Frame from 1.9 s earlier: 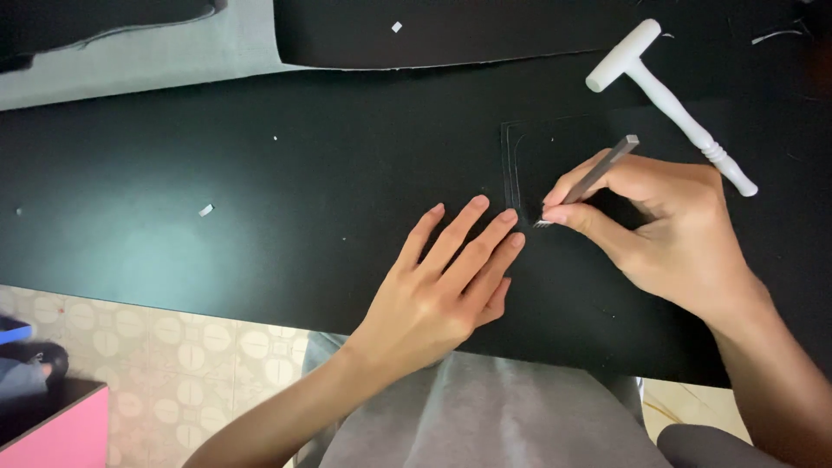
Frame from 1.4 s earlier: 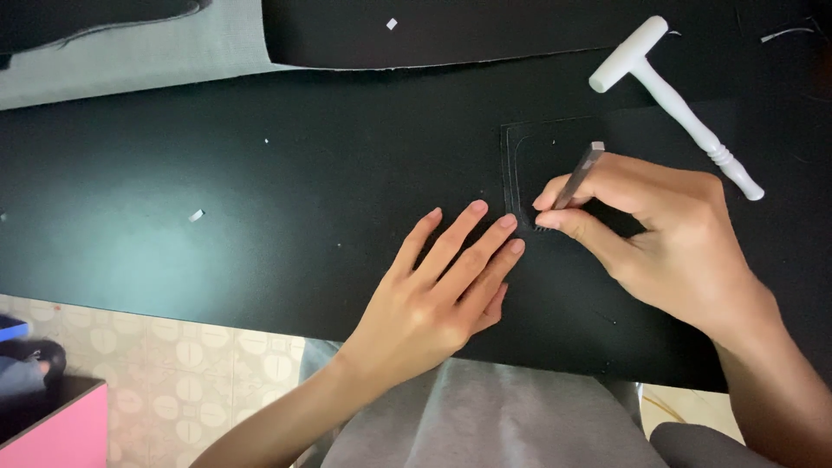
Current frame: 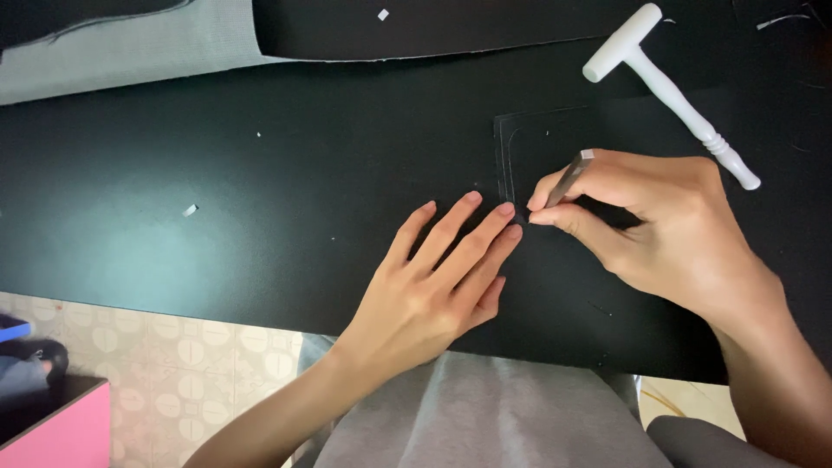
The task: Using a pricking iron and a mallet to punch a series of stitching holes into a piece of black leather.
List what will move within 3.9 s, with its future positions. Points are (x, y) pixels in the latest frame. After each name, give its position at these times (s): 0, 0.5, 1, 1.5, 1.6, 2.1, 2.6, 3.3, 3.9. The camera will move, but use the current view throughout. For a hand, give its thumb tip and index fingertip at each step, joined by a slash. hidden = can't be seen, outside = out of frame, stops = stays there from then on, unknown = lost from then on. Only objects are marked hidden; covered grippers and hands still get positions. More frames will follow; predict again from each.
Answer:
metal pricking iron: (563, 186) (564, 200) (579, 213) (577, 212) (568, 208) (580, 220) (576, 165) stops
white mallet: (671, 96) (671, 96) (671, 96) (671, 96) (671, 96) (671, 96) (671, 96) (728, 104) (669, 190)
left hand: (498, 270)/(516, 230) (504, 244)/(516, 207) (608, 229)/(613, 218) (595, 226)/(594, 218) (588, 222)/(586, 212) (594, 226)/(593, 222) (593, 177)/(589, 174) (580, 190)/(580, 173) (579, 187)/(577, 172)
right hand: (534, 213)/(550, 212) (537, 219)/(555, 229) (559, 223)/(576, 231) (562, 233)/(557, 221) (556, 233)/(546, 220) (561, 228)/(558, 224) (564, 186)/(565, 168) (787, 180)/(820, 127) (753, 298)/(769, 289)

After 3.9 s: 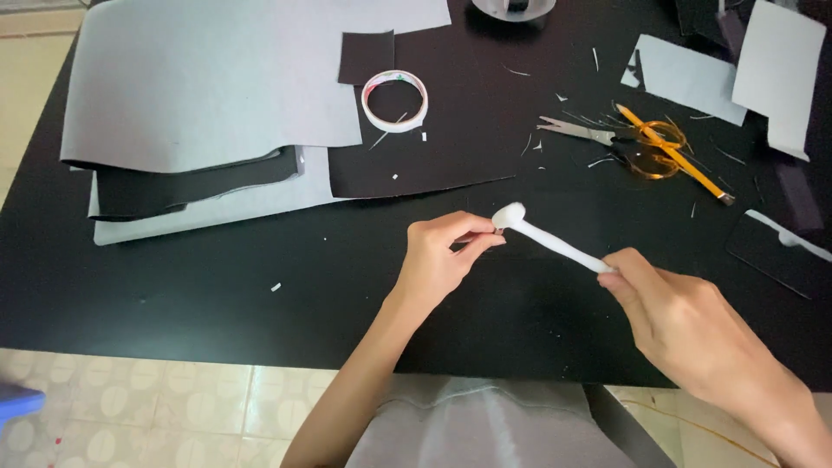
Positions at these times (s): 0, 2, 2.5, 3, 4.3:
white mallet: (559, 246) (580, 259) (789, 240) hidden (501, 157)
right hand: (609, 291)/(616, 284) (679, 303)/(675, 306) (718, 351)/(721, 348) (739, 293)/(727, 286) (506, 201)/(510, 166)

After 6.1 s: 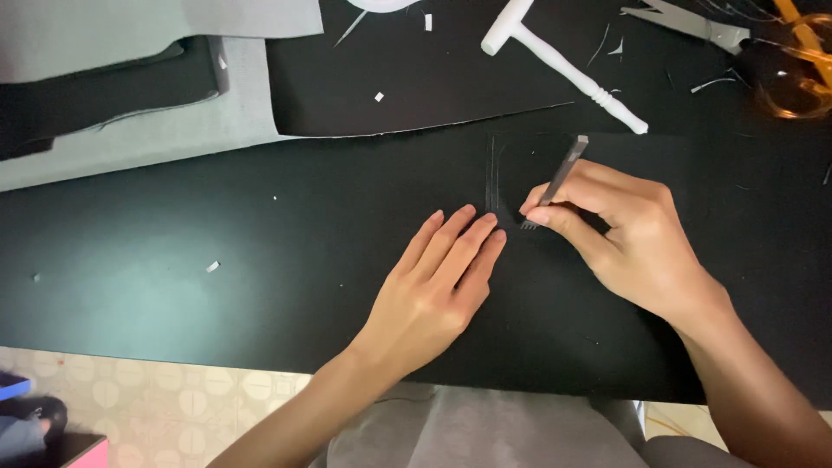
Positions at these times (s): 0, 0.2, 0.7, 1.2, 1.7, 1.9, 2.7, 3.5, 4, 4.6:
metal pricking iron: (556, 181) (551, 185) (550, 187) (551, 191) (555, 194) (549, 195) (541, 194) (564, 207) (559, 221) (551, 226)
white mallet: (563, 66) (563, 66) (563, 66) (563, 66) (563, 66) (563, 66) (563, 66) (563, 66) (600, 64) (684, 254)
left hand: (482, 258)/(500, 239) (483, 259)/(501, 238) (483, 259)/(501, 239) (484, 260)/(500, 240) (481, 261)/(500, 239) (486, 255)/(502, 233) (543, 186)/(557, 182) (563, 216)/(566, 209) (559, 225)/(565, 221) (555, 232)/(557, 228)
right hand: (534, 212)/(528, 212) (531, 212)/(528, 216) (530, 211)/(528, 218) (531, 217)/(528, 217) (532, 218)/(529, 219) (529, 218)/(526, 221) (532, 224)/(520, 219) (553, 240)/(545, 207) (644, 90)/(659, 82) (756, 320)/(758, 285)

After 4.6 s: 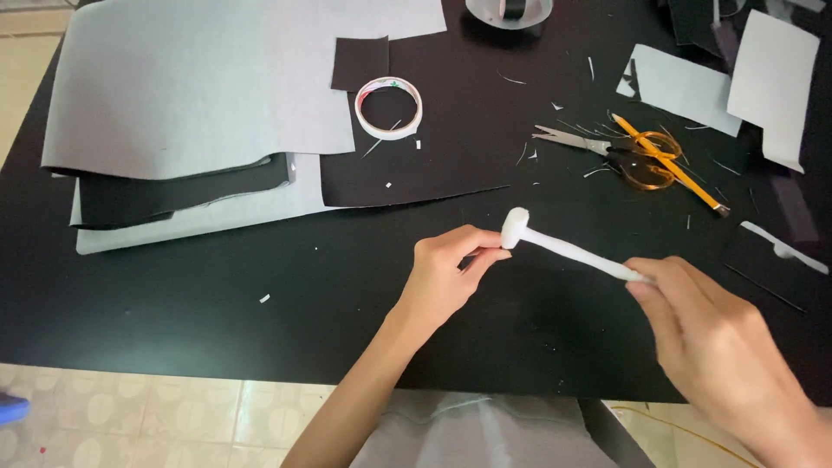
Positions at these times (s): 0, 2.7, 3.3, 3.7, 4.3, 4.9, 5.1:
white mallet: (578, 255) (673, 240) (592, 247) (624, 242) (611, 265) (646, 254) (577, 248)
right hand: (635, 296)/(631, 275) (715, 304)/(701, 290) (641, 302)/(639, 303) (684, 300)/(675, 286) (680, 318)/(668, 312) (679, 309)/(673, 287) (633, 297)/(618, 284)

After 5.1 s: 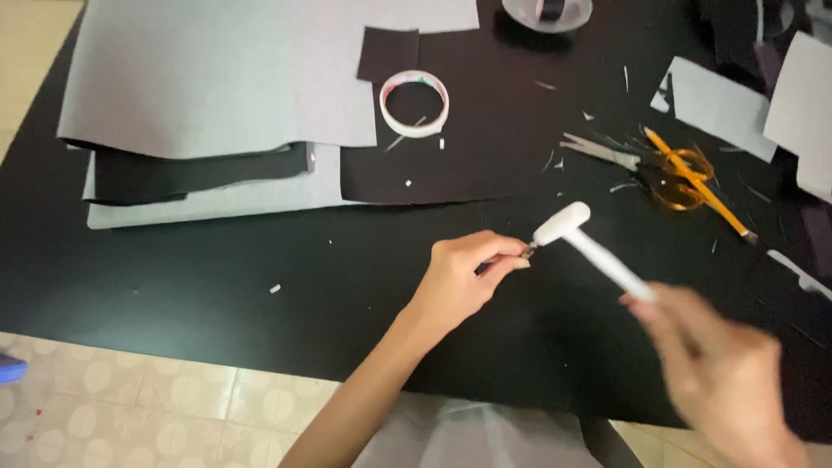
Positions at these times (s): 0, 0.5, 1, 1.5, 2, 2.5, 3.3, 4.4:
metal pricking iron: (525, 252) (527, 249) (511, 238) (523, 243) (546, 237) (542, 229) (534, 237) (535, 239)
white mallet: (602, 259) (510, 155) stops
left hand: (523, 263)/(524, 259) (525, 257)/(525, 251) (518, 245)/(506, 257) (494, 269)/(497, 250) (492, 292)/(499, 271) (489, 290)/(501, 271) stops
right hand: (655, 314)/(640, 299) (530, 175)/(538, 155) (515, 233)/(515, 230) (509, 254)/(517, 227) (517, 255)/(520, 250) (526, 245)/(533, 254) (520, 249)/(520, 250) (521, 250)/(525, 254)

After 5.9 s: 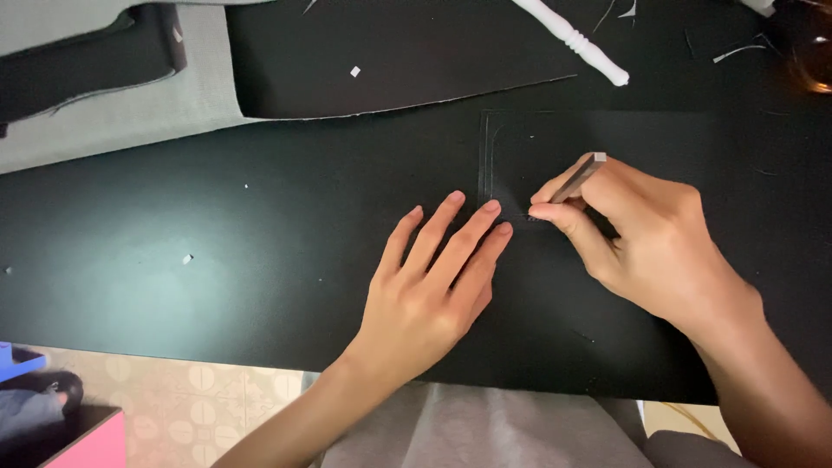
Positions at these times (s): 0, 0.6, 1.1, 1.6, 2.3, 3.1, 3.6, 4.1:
metal pricking iron: (569, 186) (581, 205) (568, 198) (571, 164) (575, 188) (591, 173) (568, 182) (563, 184)
left hand: (477, 251)/(505, 230) (584, 214)/(585, 212) (575, 209)/(578, 186) (504, 279)/(503, 235) (502, 278)/(508, 237) (524, 272)/(519, 223) (518, 279)/(519, 228) (521, 286)/(517, 232)
right hand: (542, 199)/(550, 210) (558, 228)/(572, 186) (544, 233)/(548, 216) (542, 205)/(560, 200) (540, 208)/(549, 209) (553, 196)/(552, 200) (543, 198)/(545, 202) (539, 199)/(538, 207)

